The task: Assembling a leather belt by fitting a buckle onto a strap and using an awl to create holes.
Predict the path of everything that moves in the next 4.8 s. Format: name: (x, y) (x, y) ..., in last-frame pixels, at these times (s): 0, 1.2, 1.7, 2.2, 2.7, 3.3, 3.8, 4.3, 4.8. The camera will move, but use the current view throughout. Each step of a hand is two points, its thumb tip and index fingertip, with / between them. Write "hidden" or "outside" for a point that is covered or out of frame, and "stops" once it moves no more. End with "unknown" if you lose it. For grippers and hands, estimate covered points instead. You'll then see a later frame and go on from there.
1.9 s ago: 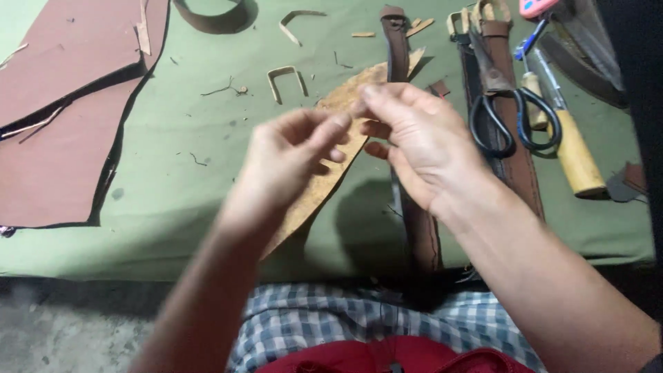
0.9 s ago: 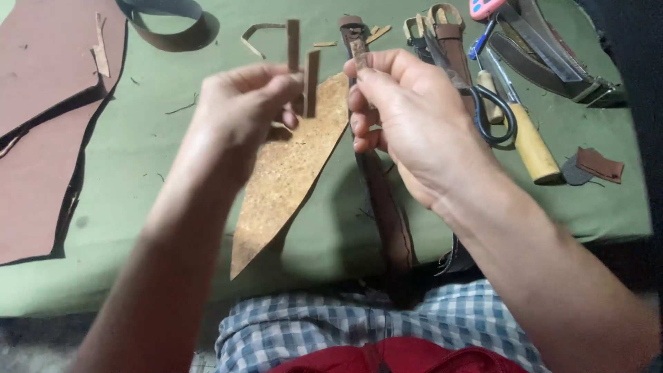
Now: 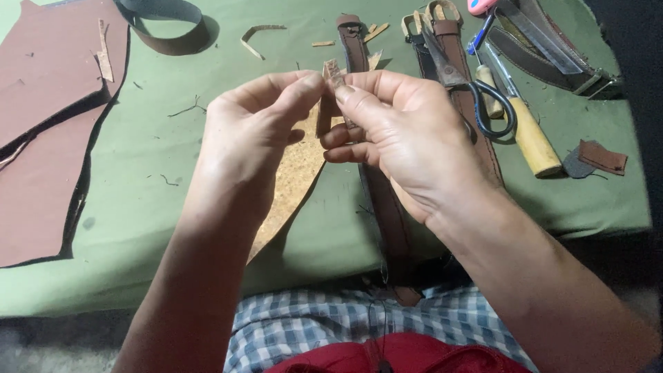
U-shaped bent tan strip: (324, 112) (305, 123) (310, 122) (316, 119) (305, 121) (293, 134) (389, 121) (416, 115) (291, 128)
short flat tan strip: (334, 77) (344, 73) (372, 65) (373, 90) (371, 86) (451, 118) (574, 71) (537, 102) hidden
left hand: (317, 76)/(328, 87) (301, 94)/(309, 85) (293, 89)/(300, 85) (302, 82)/(313, 74) (283, 83)/(267, 81) (264, 98)/(256, 97) (370, 83)/(358, 77) (398, 77)/(388, 75) (273, 87)/(267, 85)
right hand: (331, 87)/(324, 90) (353, 86)/(344, 83) (367, 79)/(363, 72) (345, 102)/(342, 99) (363, 96)/(353, 102) (454, 133)/(448, 134) (563, 80)/(565, 82) (531, 100)/(530, 104) (505, 50)/(509, 56)

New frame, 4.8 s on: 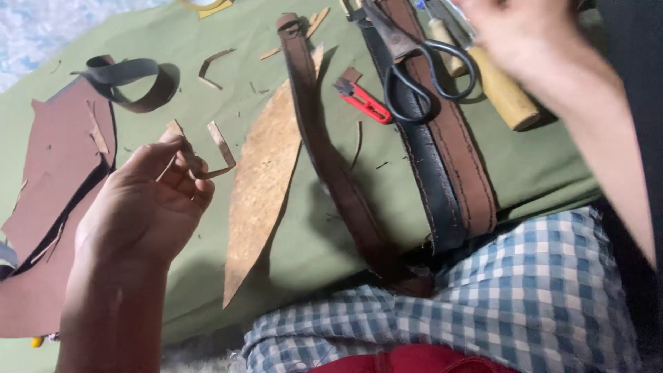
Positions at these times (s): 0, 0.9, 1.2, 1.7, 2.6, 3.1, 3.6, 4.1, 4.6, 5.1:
U-shaped bent tan strip: (212, 169) (233, 139) (244, 140) (238, 145) (244, 145) (249, 143) (238, 136) (233, 144) (234, 147) (241, 144)
awl with pale wooden handle: (445, 46) (445, 46) (433, 31) outside (276, 64) (262, 92) (263, 116) (245, 113) (225, 125) (213, 128)
left hand: (178, 138)/(175, 137) (249, 153)/(248, 146) (250, 166)/(254, 153) (249, 168)/(242, 148) (240, 170)/(242, 155) (251, 166)/(252, 149) (249, 150)/(245, 150) (248, 159)/(253, 162) (250, 170)/(255, 170) (253, 162)/(260, 164)
right hand: outside/(447, 2) (438, 34)/(468, 43) (438, 36)/(464, 36) outside/(458, 1) (299, 21)/(320, 35) (273, 58)/(287, 60) (273, 81)/(292, 91) (257, 89)/(264, 88) (230, 110)/(237, 112) (217, 110)/(231, 130)

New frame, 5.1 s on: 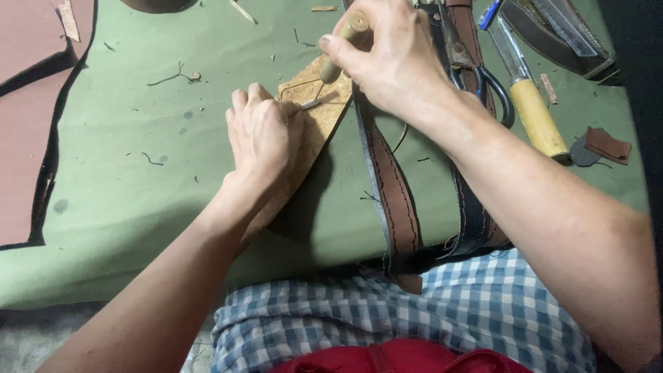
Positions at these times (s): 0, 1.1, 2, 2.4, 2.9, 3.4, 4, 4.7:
U-shaped bent tan strip: (285, 91) (280, 88) (282, 113) (271, 119) (273, 119) (240, 97) (249, 83) (249, 83)
awl with pale wooden handle: (337, 57) (320, 52) (321, 54) (319, 58) (319, 59) (319, 54) (315, 47) (314, 36)
left hand: (292, 115)/(294, 120) (285, 122)/(298, 112) (242, 111)/(227, 94) (222, 129)/(225, 143) (234, 125)/(233, 141) (305, 114)/(308, 105) (331, 70)/(317, 79) (325, 58)/(320, 62)
right hand: (324, 41)/(330, 68) (309, 42)/(321, 71) (309, 39)/(322, 78) (304, 41)/(319, 77) (303, 40)/(318, 77) (315, 44)/(324, 76) (309, 40)/(317, 57) (480, 40)/(501, 55)

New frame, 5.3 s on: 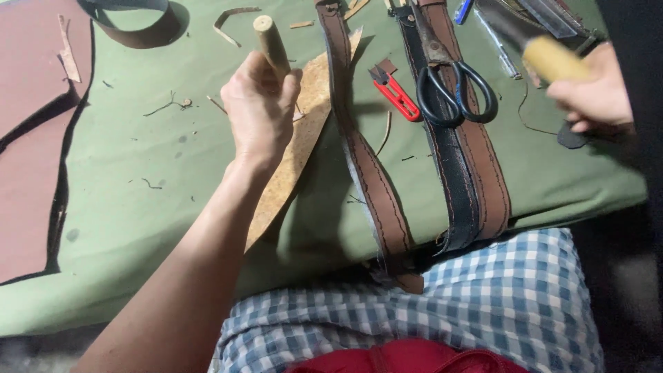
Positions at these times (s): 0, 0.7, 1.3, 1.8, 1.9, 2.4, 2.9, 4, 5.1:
U-shaped bent tan strip: (218, 106) (218, 106) (218, 106) (218, 106) (218, 106) (218, 106) hidden (265, 125) (246, 35)
awl with pale wooden handle: (275, 52) (281, 51) (285, 58) (286, 63) (279, 62) (282, 58) (274, 63) (272, 57) (337, 93)
knife with yellow wooden handle: (549, 57) (473, 49) (349, 36) (323, 75) (326, 36) (332, 66) (327, 43) (339, 70) (339, 70)
left hand: (290, 72)/(284, 82) (293, 73)/(285, 86) (295, 79)/(286, 92) (292, 77)/(284, 95) (293, 78)/(282, 94) (294, 81)/(286, 95) (290, 80)/(286, 89) (292, 75)/(288, 76) (250, 68)/(247, 57)
right hand: (551, 89)/(565, 103) (338, 27)/outside (351, 103)/(344, 55) (359, 116)/(347, 65) (355, 102)/(348, 50) (362, 108)/(355, 72) (358, 83)/(357, 66) (268, 36)/(316, 45) (366, 83)/(342, 94)

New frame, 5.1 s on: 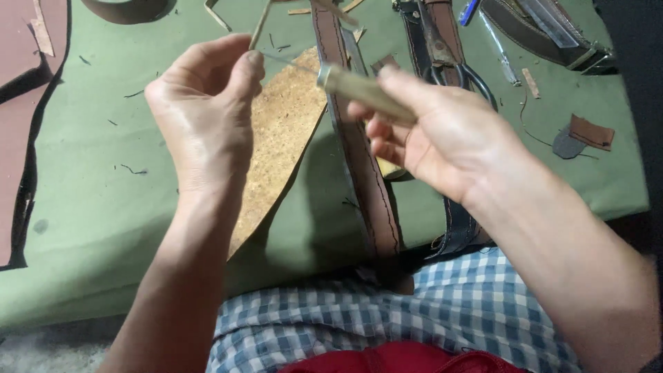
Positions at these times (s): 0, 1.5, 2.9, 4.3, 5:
U-shaped bent tan strip: (265, 15) (256, 151) (206, 181) (235, 155) (211, 91)
awl with pale wooden handle: (352, 87) (312, 94) (322, 105) (322, 102) (349, 99)
left hand: (260, 52)/(256, 39) (239, 23)/(257, 19) (250, 47)/(266, 40) (243, 21)/(267, 38) (226, 39)/(235, 15)
right hand: (385, 78)/(356, 88) (324, 85)/(287, 108) (320, 90)/(307, 128) (321, 103)/(323, 141) (339, 61)/(304, 119)

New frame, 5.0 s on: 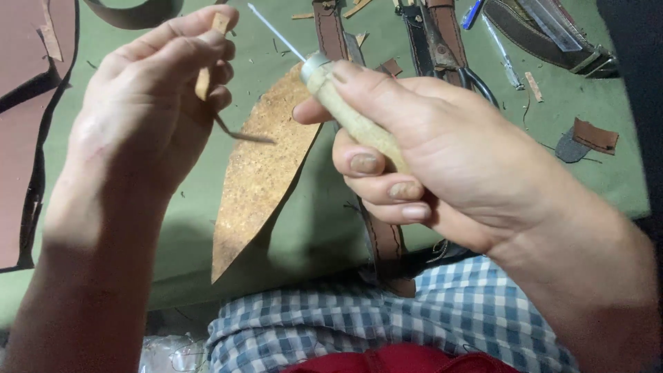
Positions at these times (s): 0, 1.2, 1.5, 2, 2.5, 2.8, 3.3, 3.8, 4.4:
U-shaped bent tan strip: (207, 95) (226, 109) (221, 115) (224, 113) (220, 124) (223, 136) hidden hidden hidden
awl with pale wooden handle: (342, 104) (325, 127) (322, 129) (319, 129) (320, 130) (313, 115) (319, 128) (324, 134) (320, 150)
left hand: (223, 44)/(232, 21) (250, 60)/(243, 47) (249, 60)/(242, 49) (249, 62)/(242, 50) (250, 65)/(244, 56) (254, 80)/(255, 67) (253, 91)/(254, 74) (256, 95)/(259, 81) (254, 105)/(265, 94)
right hand: (331, 66)/(299, 123) (310, 94)/(285, 140) (308, 97)/(282, 140) (308, 99)/(279, 140) (315, 105)/(278, 141) (310, 111)/(289, 134) (317, 109)/(297, 144) (314, 116)/(305, 155) (309, 135)/(300, 176)

